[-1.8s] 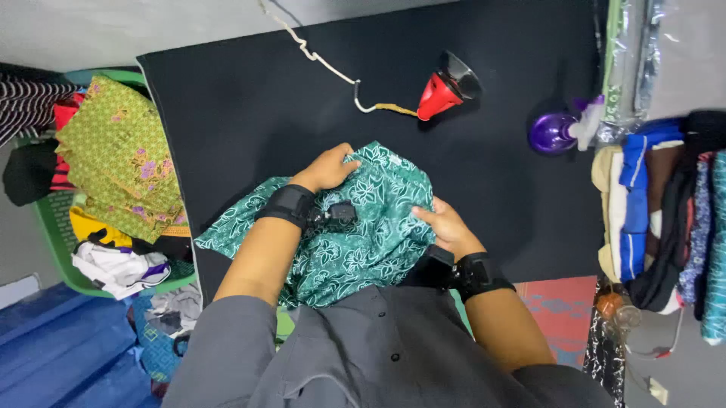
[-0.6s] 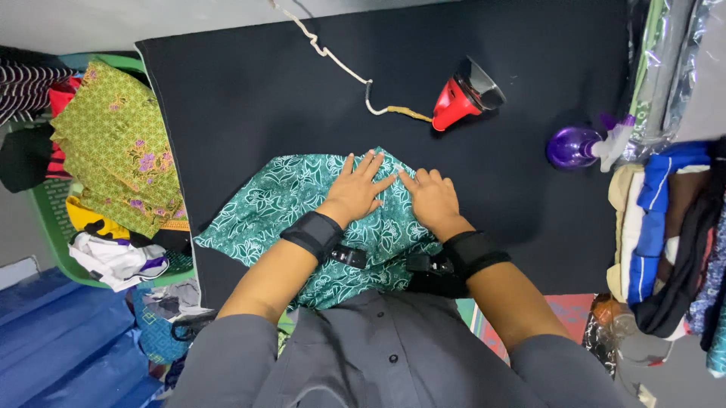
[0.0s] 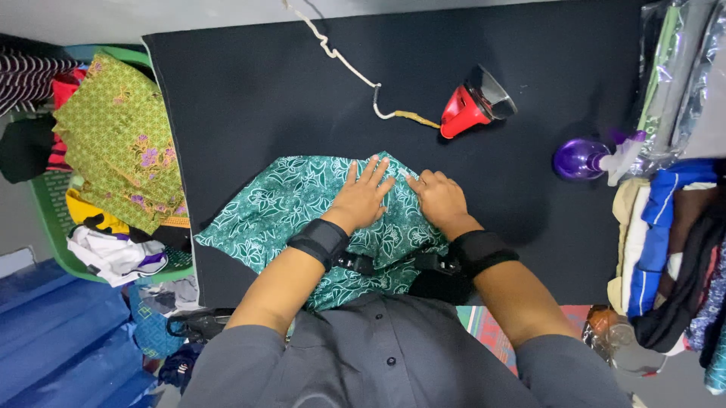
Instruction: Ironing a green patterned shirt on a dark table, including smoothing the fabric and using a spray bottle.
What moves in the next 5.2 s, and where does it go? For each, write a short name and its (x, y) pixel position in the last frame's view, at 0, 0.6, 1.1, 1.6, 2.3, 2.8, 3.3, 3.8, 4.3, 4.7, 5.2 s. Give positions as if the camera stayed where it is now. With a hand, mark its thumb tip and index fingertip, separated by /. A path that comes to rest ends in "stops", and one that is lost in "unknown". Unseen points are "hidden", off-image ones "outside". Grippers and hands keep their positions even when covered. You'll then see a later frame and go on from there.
green patterned shirt: (331, 227) (324, 223) (319, 218) (314, 221) (316, 222) (320, 221) (319, 220) (316, 223) (304, 226) (320, 218) (320, 218)
red clothes iron: (472, 105) (467, 101) (466, 138) (411, 180) (401, 171) (441, 194) (464, 215) (445, 197) (394, 174) (476, 209) (506, 84)
left hand: (382, 210)/(396, 180) (377, 213)/(392, 183) (371, 208)/(381, 180) (367, 211)/(372, 187) (364, 217)/(371, 187) (365, 199)/(372, 164) (369, 191)/(369, 154) (354, 186)/(352, 165) (346, 198)/(342, 179) (386, 191)/(396, 156) (372, 193)/(378, 158)
right hand: (421, 192)/(409, 178) (423, 136)/(447, 103) (476, 127)/(475, 137) (400, 180)/(412, 182) (380, 169)/(397, 164) (427, 199)/(439, 194) (451, 219)/(464, 220) (437, 196)/(446, 191) (380, 169)/(398, 164) (468, 203)/(476, 201) (499, 94)/(501, 87)

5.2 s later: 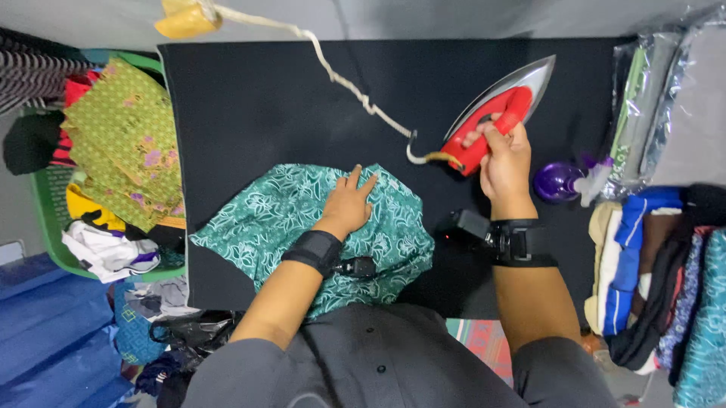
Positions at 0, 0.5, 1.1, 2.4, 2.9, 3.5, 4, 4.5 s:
green patterned shirt: (315, 230) (306, 231) (308, 222) (265, 229) (277, 243) (277, 226) (274, 191) (319, 177)
red clothes iron: (497, 117) (485, 121) (476, 130) (484, 121) stops
left hand: (367, 209)/(375, 176) (355, 208)/(354, 174) (332, 231)/(330, 208) (269, 261)/(283, 242) (228, 288)/(239, 269) (216, 243)/(217, 223) (197, 187)/(160, 140) (273, 205)/(227, 183)
right hand: (490, 125)/(492, 119) (452, 152)/(457, 139) (448, 159)/(460, 142) (345, 182)/(344, 169) (292, 172)/(260, 160) (351, 143)/(359, 140) (321, 122)/(316, 87) (383, 248)/(394, 224)

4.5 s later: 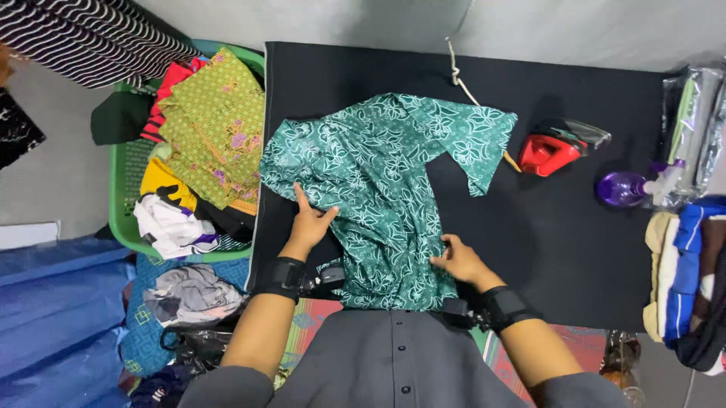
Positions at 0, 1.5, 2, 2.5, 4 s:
green patterned shirt: (380, 187) (384, 209) (387, 212) (389, 214) (384, 196)
left hand: (336, 209)/(295, 184) (355, 248)/(359, 219) (351, 245)/(352, 221) (357, 174)/(354, 169) (364, 252)/(362, 219)
right hand: (433, 262)/(443, 240) (508, 265)/(511, 260) (506, 259)/(521, 247) (519, 254)/(535, 242) (504, 287)/(504, 281)

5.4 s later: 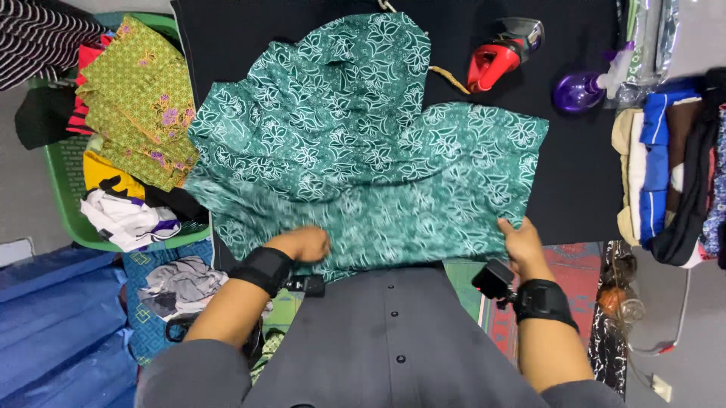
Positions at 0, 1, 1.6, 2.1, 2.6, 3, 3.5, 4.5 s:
green patterned shirt: (357, 164) (348, 182) (329, 174) (322, 170) (353, 174) (366, 172) (374, 180) (354, 179)
left hand: (326, 254)/(324, 252) (264, 134)/(232, 106) (228, 141)/(219, 139) (228, 128)/(218, 129) (328, 126)/(327, 99) (335, 113)/(333, 107) (297, 153)/(289, 137) (237, 234)/(227, 237)
right hand: (500, 220)/(499, 216) (406, 122)/(436, 107) (348, 48)/(349, 57) (414, 132)/(414, 106) (480, 146)/(496, 134) (520, 129)/(526, 124) (518, 195)/(548, 188) (494, 233)/(497, 227)

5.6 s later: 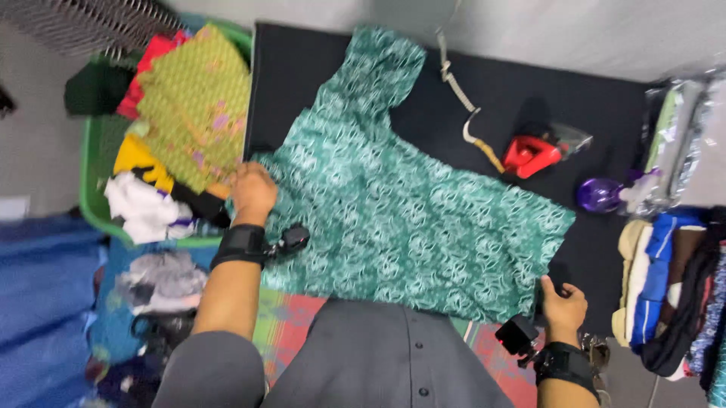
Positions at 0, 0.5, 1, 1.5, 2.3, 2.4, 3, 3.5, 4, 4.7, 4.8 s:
left hand: (264, 173)/(261, 170) (288, 141)/(278, 132) (333, 126)/(308, 118) (320, 99)/(308, 98) (393, 145)/(387, 139) (393, 144)/(387, 139) (385, 220)/(391, 193) (371, 253)/(372, 226) (361, 249)/(360, 230) (366, 250)/(361, 233) (367, 251)/(364, 235)
right hand: (544, 278)/(567, 286) (461, 193)/(467, 185) (445, 170)/(447, 171) (469, 168)/(469, 165) (556, 202)/(561, 200) (555, 203)/(560, 200) (529, 257)/(543, 264) (522, 285)/(534, 291) (513, 294)/(527, 297) (494, 278)/(495, 270) (481, 284)/(481, 276)

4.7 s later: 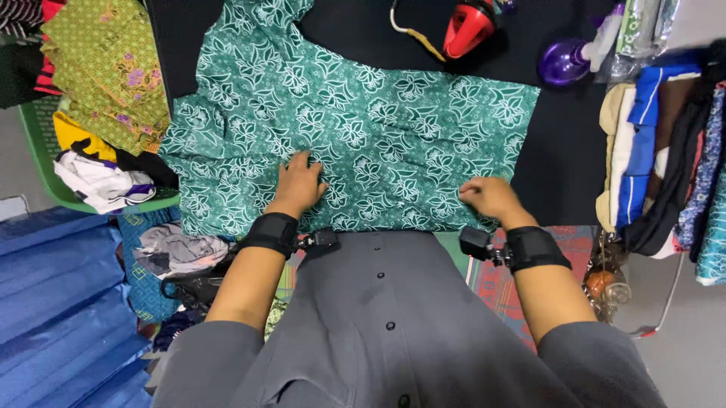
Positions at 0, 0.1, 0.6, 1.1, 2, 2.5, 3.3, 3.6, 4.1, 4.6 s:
green patterned shirt: (340, 142) (338, 141) (336, 133) (339, 129) (345, 126) (346, 137) (339, 120) (333, 104) (348, 118) (347, 118)
red clothes iron: (473, 25) (473, 25) (473, 25) (473, 25) outside outside outside stops
left hand: (325, 186)/(318, 169) (325, 185)/(321, 170) (288, 119)/(284, 113) (251, 45)/(211, 25) (291, 46)/(277, 13) (255, 43)/(219, 1) (222, 19)/(207, 10) outside (271, 85)/(254, 59) (226, 127)/(198, 107)
right hand: (462, 195)/(465, 188) (450, 203)/(451, 195) (475, 138)/(486, 126) (486, 103)/(501, 83) (481, 13)/(479, 15) outside (474, 71)/(480, 64) (483, 37)/(491, 33) (494, 131)/(515, 118) (497, 149)/(514, 147)

